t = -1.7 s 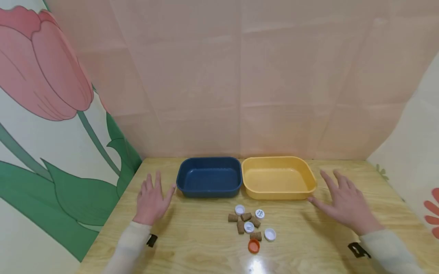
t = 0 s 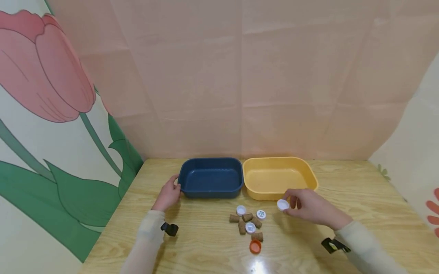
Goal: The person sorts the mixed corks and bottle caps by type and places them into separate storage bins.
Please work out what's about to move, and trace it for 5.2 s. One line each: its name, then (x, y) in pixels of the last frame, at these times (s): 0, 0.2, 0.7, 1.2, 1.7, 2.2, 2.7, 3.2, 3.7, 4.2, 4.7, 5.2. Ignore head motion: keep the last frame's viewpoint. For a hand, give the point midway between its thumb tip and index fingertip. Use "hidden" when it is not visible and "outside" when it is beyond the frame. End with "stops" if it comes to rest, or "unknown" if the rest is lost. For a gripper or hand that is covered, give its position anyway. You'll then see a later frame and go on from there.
white bottle cap: (283, 205) (288, 195) (287, 182) (282, 171) (280, 172) (282, 174) (285, 176) stops
right hand: (292, 208) (297, 198) (296, 185) (291, 173) (289, 174) (291, 175) (290, 173) (274, 186) (269, 219) (267, 224) stops

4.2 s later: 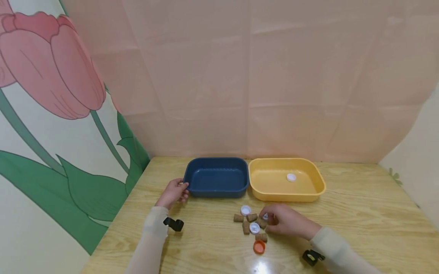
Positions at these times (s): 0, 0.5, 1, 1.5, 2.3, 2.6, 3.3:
brown cork: (262, 223) (261, 221) (262, 221) (261, 216) (243, 191) (236, 182) (225, 169)
right hand: (272, 225) (268, 225) (269, 224) (268, 218) (249, 194) (242, 184) (233, 172)

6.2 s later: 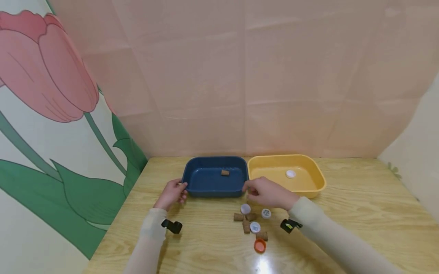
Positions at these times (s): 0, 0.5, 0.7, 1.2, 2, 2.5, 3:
white bottle cap with printed code: (266, 213) (266, 213) (266, 213) (265, 213) (268, 211) (274, 192) (278, 170)
right hand: (253, 195) (277, 209) (277, 211) (274, 214) (275, 214) (282, 195) (286, 173)

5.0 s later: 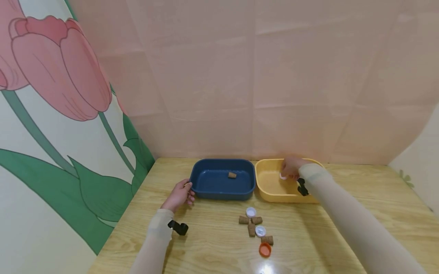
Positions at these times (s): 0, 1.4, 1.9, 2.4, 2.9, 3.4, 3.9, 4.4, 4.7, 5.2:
white bottle cap with printed code: (283, 177) (286, 167) stops
brown cork: (257, 220) (257, 220) (257, 220) (259, 212) (260, 212) (260, 212) (257, 205) (252, 196) (249, 190) (242, 183)
right hand: (291, 176) (279, 185) (273, 208) (270, 212) (270, 213) (269, 212) (268, 205) (263, 197) (259, 192) (252, 185)

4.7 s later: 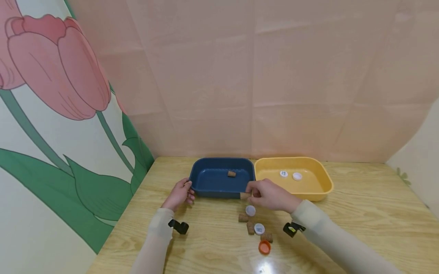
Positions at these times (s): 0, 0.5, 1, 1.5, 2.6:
brown cork: (245, 196) (239, 187) (234, 178) (229, 172) (225, 177)
right hand: (255, 199) (248, 191) (243, 179) (238, 173) (232, 179)

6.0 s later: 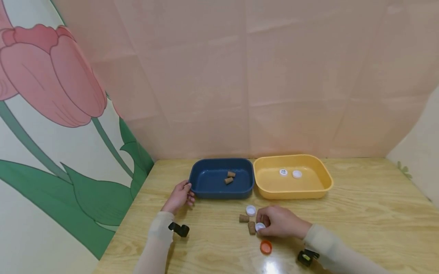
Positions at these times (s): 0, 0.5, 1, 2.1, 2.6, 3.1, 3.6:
white bottle cap with faint print: (260, 227) (262, 225) (266, 211) (281, 172) (278, 169) (277, 173) (277, 175)
right hand: (267, 231) (269, 228) (273, 214) (289, 174) (285, 171) (285, 174) (284, 175)

